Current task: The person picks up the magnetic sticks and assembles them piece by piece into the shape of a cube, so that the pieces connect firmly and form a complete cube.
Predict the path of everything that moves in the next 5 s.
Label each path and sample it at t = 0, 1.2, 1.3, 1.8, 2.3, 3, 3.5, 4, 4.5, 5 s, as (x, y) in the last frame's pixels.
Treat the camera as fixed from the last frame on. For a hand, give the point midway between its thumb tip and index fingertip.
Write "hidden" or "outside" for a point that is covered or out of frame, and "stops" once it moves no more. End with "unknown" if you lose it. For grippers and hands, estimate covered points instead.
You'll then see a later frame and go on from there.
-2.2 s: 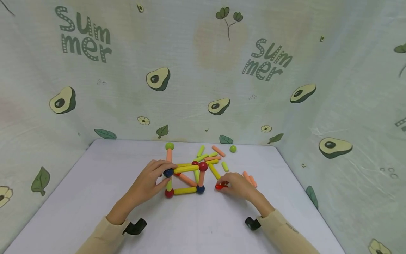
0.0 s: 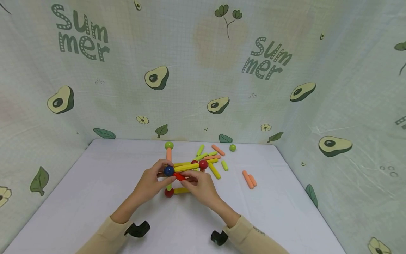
long yellow magnetic stick: (214, 171) (213, 171) (214, 174) (210, 186) (194, 187) (192, 184) (189, 183) (189, 180) (192, 181) (187, 183)
left hand: (173, 174) (174, 174) (174, 174) (175, 174) (174, 174) (176, 174) (175, 175) (175, 175) (175, 175) (169, 167)
right hand: (180, 181) (218, 175) (219, 178) (213, 190) (197, 193) (194, 190) (191, 188) (192, 186) (204, 181) (200, 192)

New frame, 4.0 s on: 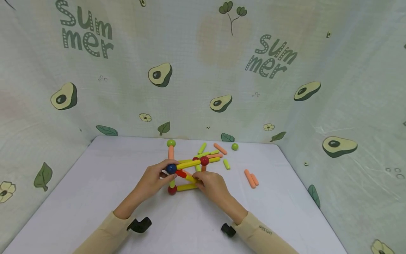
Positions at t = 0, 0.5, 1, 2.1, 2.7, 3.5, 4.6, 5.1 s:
short red magnetic stick: (181, 174) (181, 174) (178, 171) (171, 161) hidden hidden hidden hidden
long yellow magnetic stick: (191, 179) (194, 180) (189, 181) (175, 182) hidden hidden hidden hidden
long salmon magnetic stick: (250, 179) (250, 179) (250, 179) (250, 179) (250, 179) hidden (244, 177) (223, 171)
left hand: (177, 173) (178, 173) (172, 165) (190, 178) (186, 181) (175, 177) stops
right hand: (194, 184) (206, 179) (202, 191) (201, 189) (207, 188) (226, 175) (243, 175) (220, 172)

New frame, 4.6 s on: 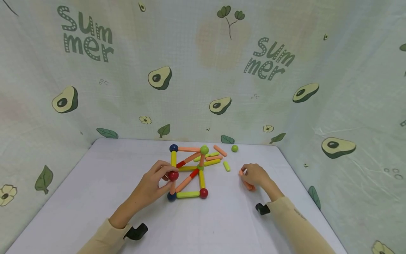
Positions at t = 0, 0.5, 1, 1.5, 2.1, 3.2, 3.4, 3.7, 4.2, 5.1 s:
long salmon magnetic stick: (244, 179) (222, 174) (191, 174) (190, 174) (191, 174) (191, 174) (191, 174) (191, 174) (191, 174) (195, 174)
lime green magnetic ball: (235, 148) (235, 148) (235, 148) (235, 148) (235, 148) (234, 150) (234, 152) (233, 157) (214, 169) (207, 172)
left hand: (176, 180) (176, 180) (177, 179) (182, 179) (182, 178) (181, 177) (182, 177) (182, 177) (182, 178) (202, 176)
right hand: (243, 177) (220, 175) (189, 179) (187, 179) (223, 163) (236, 152) (236, 155) (233, 159) (215, 172) (209, 177)

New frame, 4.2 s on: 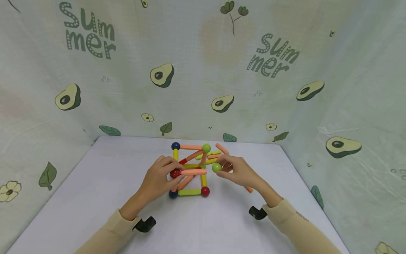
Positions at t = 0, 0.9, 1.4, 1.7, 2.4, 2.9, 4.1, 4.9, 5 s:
lime green magnetic ball: (216, 167) (209, 171) stops
long yellow magnetic stick: (212, 162) (212, 162) (212, 162) (212, 162) (213, 163) (216, 168) (213, 184) (207, 183) (207, 182)
left hand: (183, 176) (204, 174) (207, 174) (207, 173) (206, 173) (206, 174) (206, 174) (205, 173) (202, 172)
right hand: (217, 171) (210, 175) (217, 169) (223, 164) (214, 165) (217, 169) (213, 184) (207, 183) (207, 182)

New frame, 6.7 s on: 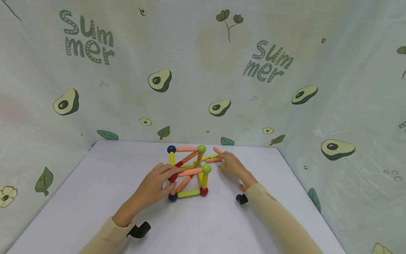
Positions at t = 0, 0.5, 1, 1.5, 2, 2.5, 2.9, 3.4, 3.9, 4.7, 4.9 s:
long salmon magnetic stick: (214, 160) (214, 167) (218, 175) (201, 189) (186, 184) stops
short salmon magnetic stick: (243, 188) (243, 188) (243, 188) (243, 188) (243, 188) (243, 188) (243, 188) (244, 188) (235, 191) (201, 193) (200, 192)
right hand: (219, 163) (215, 169) (219, 179) (199, 191) (185, 187) (185, 187) (207, 189) (245, 186) (235, 194) (199, 197) (199, 196)

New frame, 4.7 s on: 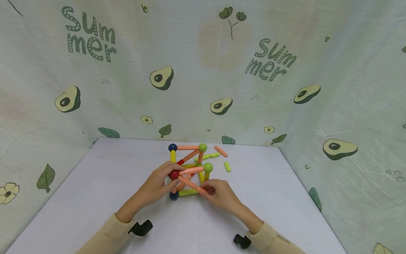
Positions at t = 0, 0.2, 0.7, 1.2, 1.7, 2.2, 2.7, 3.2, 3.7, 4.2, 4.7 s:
long salmon magnetic stick: (192, 171) (192, 171) (192, 171) (192, 171) (191, 171) (186, 168) (183, 171) (171, 164) (165, 159) stops
lime green magnetic ball: (208, 167) (208, 167) (208, 167) (208, 167) (208, 170) (202, 174) (194, 175) (188, 177) (181, 176) (178, 176) (177, 176)
long yellow magnetic stick: (206, 176) (206, 176) (206, 176) (206, 176) (206, 181) (200, 186) (193, 187) (188, 188) (182, 188) (180, 186) (178, 186)
long salmon magnetic stick: (188, 182) (188, 182) (188, 182) (188, 182) (185, 180) (182, 176) hidden hidden hidden hidden hidden
short salmon magnetic stick: (202, 191) (202, 190) (200, 188) (199, 187) (198, 187) (193, 188) hidden hidden hidden hidden hidden
long salmon magnetic stick: (221, 151) (221, 151) (221, 151) (221, 151) (221, 151) (221, 151) (221, 151) (221, 151) (221, 151) (221, 151) (228, 157)
left hand: (182, 178) (183, 178) (182, 180) (182, 180) (181, 179) (175, 167) (192, 179) (190, 181) (183, 180) (180, 181) (178, 180)
right hand: (200, 195) (200, 194) (200, 192) (202, 191) (205, 190) (200, 194) (191, 194) (194, 193) (224, 162) (226, 156) (235, 160)

